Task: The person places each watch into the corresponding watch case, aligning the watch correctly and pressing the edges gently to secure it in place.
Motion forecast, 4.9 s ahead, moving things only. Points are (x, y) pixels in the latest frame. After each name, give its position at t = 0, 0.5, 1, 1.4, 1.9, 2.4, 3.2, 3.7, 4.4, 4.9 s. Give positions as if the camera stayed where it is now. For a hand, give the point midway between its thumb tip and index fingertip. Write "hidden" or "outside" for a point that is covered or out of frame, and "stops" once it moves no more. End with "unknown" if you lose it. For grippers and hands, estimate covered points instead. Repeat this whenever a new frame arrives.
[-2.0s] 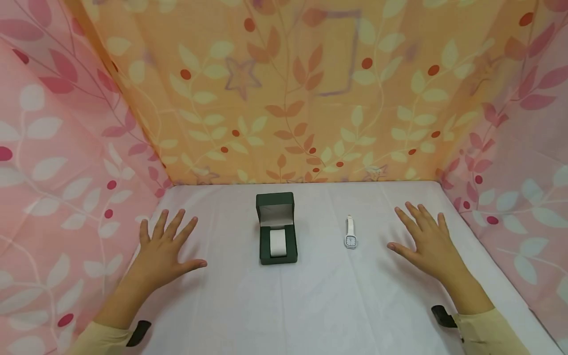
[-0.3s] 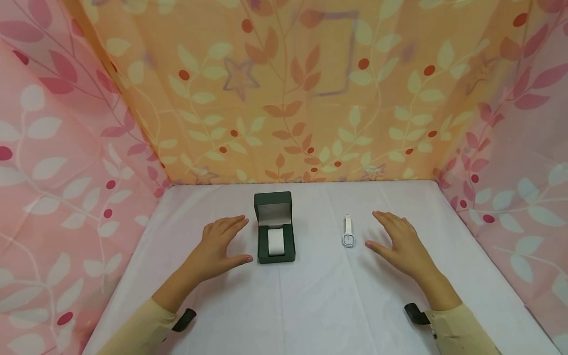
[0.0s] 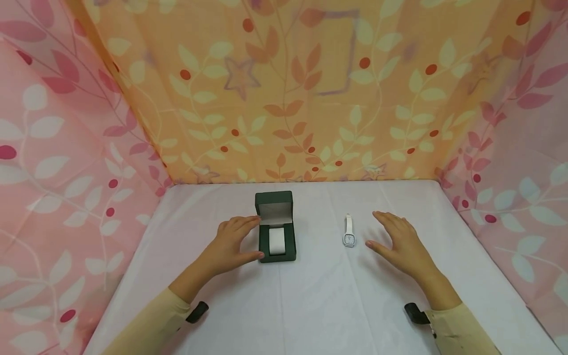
left hand: (260, 239) (269, 239) (272, 238) stops
right hand: (370, 230) (364, 233) (359, 233) (356, 234) (354, 234) (353, 236) stops

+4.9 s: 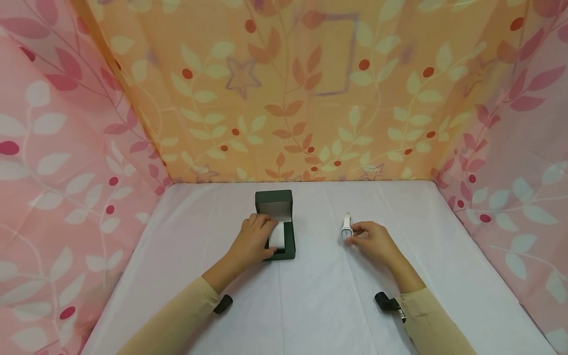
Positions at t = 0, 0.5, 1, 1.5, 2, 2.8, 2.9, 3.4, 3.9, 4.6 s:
white wristwatch: (346, 232) (344, 228) (341, 223) (338, 224) (331, 226) (320, 233) (319, 233) (316, 236) (308, 242) (304, 244)
white watch cushion: (277, 236) (277, 235) (277, 232) (274, 240) (280, 243) (289, 242) (290, 242) (292, 245) stops
left hand: (275, 237) (275, 236) (274, 234) (271, 242) (276, 245) (285, 246) (286, 246) stops
right hand: (348, 237) (345, 232) (342, 228) (338, 229) (332, 231) (320, 239) (320, 239) (315, 242) (309, 246) (305, 249)

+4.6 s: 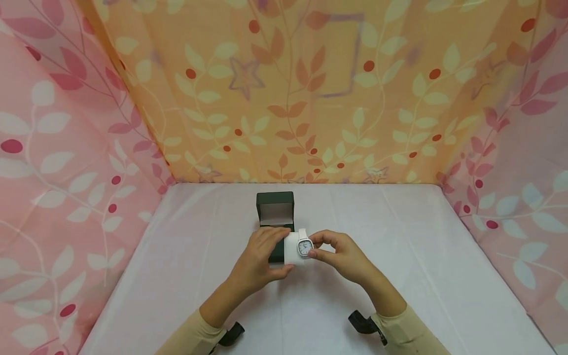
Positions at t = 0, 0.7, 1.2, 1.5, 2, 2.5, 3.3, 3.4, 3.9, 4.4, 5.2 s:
white wristwatch: (304, 248) (301, 246) (298, 245) (296, 241) (302, 232) (297, 231) (296, 232) (296, 232) (295, 235) (295, 235) (299, 241)
white watch cushion: (294, 248) (290, 244) (289, 244) (288, 242) (291, 239) (288, 236) (286, 236) (286, 236) (287, 237) (286, 237) (291, 243)
left hand: (290, 251) (287, 246) (286, 245) (284, 243) (285, 243) (282, 240) (281, 240) (281, 241) (282, 241) (281, 241) (285, 246)

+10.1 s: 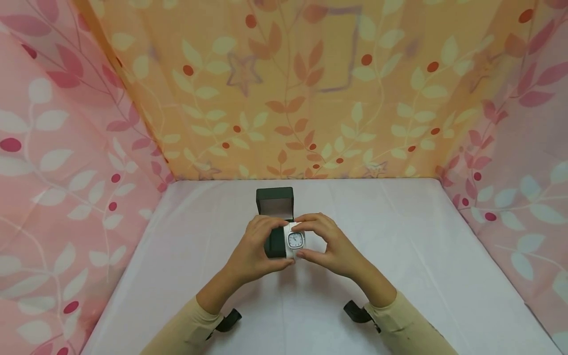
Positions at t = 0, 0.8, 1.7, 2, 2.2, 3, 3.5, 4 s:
white wristwatch: (296, 240) (298, 241) (294, 239) (290, 238) (289, 238) (279, 223) stops
white watch cushion: (294, 241) (295, 241) (292, 239) (289, 238) (288, 238) (278, 225) stops
left hand: (289, 245) (290, 245) (287, 242) (284, 241) (282, 241) (272, 227) stops
right hand: (294, 244) (296, 246) (294, 241) (293, 239) (291, 239) (282, 225) stops

